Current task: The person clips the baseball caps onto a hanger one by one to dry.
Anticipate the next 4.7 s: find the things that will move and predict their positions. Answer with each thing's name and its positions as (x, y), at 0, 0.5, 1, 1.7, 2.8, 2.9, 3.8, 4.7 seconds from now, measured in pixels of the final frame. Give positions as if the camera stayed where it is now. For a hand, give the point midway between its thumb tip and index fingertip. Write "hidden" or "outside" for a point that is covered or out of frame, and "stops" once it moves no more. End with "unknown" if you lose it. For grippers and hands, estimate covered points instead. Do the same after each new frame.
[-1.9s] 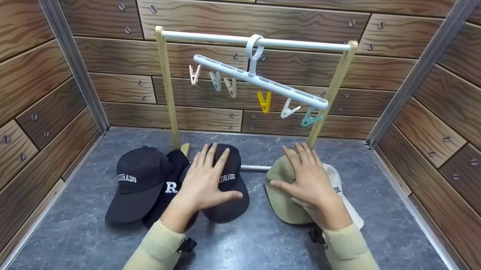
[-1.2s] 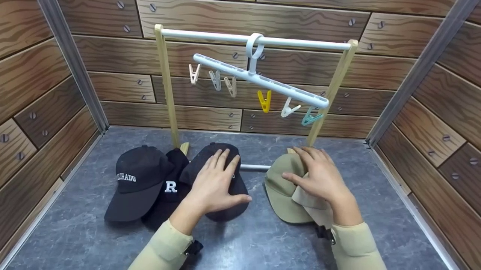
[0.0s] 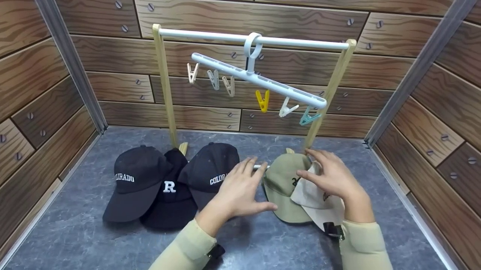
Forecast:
left hand: (278, 185) (288, 190) (299, 191) (306, 192) (309, 197) (309, 197) (309, 193) (301, 184)
right hand: (308, 163) (313, 163) (319, 165) (324, 167) (327, 172) (327, 173) (328, 178) (324, 177)

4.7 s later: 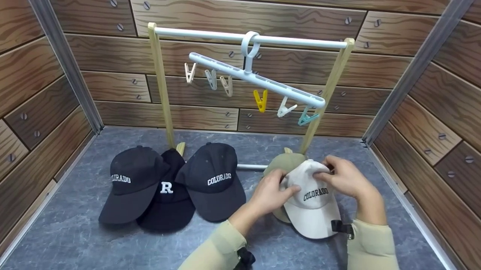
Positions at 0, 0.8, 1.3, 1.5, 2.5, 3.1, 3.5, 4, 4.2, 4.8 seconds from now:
white Colorado baseball cap: (310, 197) (295, 196) (289, 194) (286, 194) (269, 192) (264, 187) (261, 183) (261, 177) (260, 174) (262, 173)
left hand: (299, 184) (289, 178) (282, 174) (280, 172) (267, 168) (265, 162) (265, 158) (264, 150) (264, 148) (265, 146)
right hand: (322, 176) (307, 175) (301, 173) (299, 173) (286, 170) (282, 165) (279, 161) (277, 154) stops

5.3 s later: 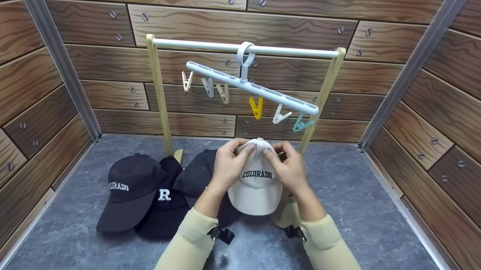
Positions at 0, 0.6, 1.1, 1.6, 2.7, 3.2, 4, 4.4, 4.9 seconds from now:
left hand: (260, 148) (262, 143) (264, 139) (264, 139) (262, 138) (261, 139) (262, 141) stops
right hand: (274, 154) (275, 151) (278, 148) (280, 146) (308, 127) (309, 125) (312, 118) (314, 116) (317, 115)

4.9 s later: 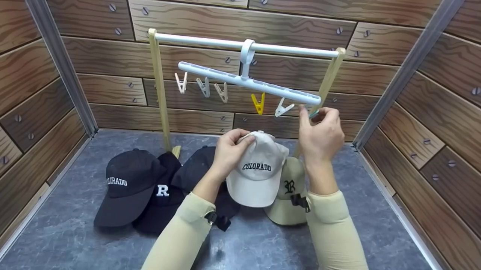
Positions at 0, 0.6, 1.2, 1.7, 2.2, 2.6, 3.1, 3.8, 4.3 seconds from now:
right hand: (315, 114) (314, 113) (316, 113) (315, 111) (314, 111) (309, 112) (307, 111) (301, 113) (293, 113)

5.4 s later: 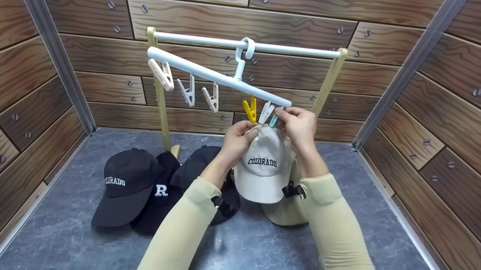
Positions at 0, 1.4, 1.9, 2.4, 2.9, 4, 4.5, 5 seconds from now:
white Colorado baseball cap: (262, 164) (267, 161) (265, 159) (266, 157) (266, 157) (264, 153) stops
pale blue hanger with clips: (233, 83) (235, 82) (227, 82) (224, 78) stops
left hand: (266, 132) (266, 129) (264, 129) (257, 132) (254, 132) (257, 146) (268, 159) (283, 176)
right hand: (283, 115) (280, 118) (279, 117) (277, 116) (276, 119) (297, 141) (302, 152) (305, 158)

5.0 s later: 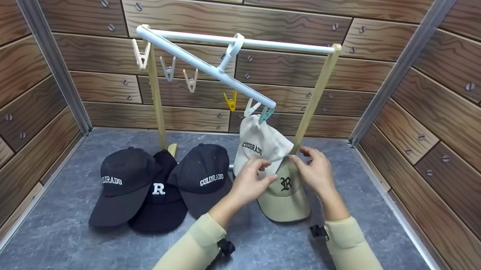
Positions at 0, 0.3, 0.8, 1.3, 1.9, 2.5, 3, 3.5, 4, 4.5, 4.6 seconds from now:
left hand: (280, 173) (286, 182) (289, 193) (288, 198) (288, 199) (291, 204) (294, 208) (294, 202) (293, 192) (293, 186) (292, 185)
right hand: (301, 155) (303, 156) (300, 159) (299, 160) (296, 161) (298, 166) (301, 171) (304, 173) stops

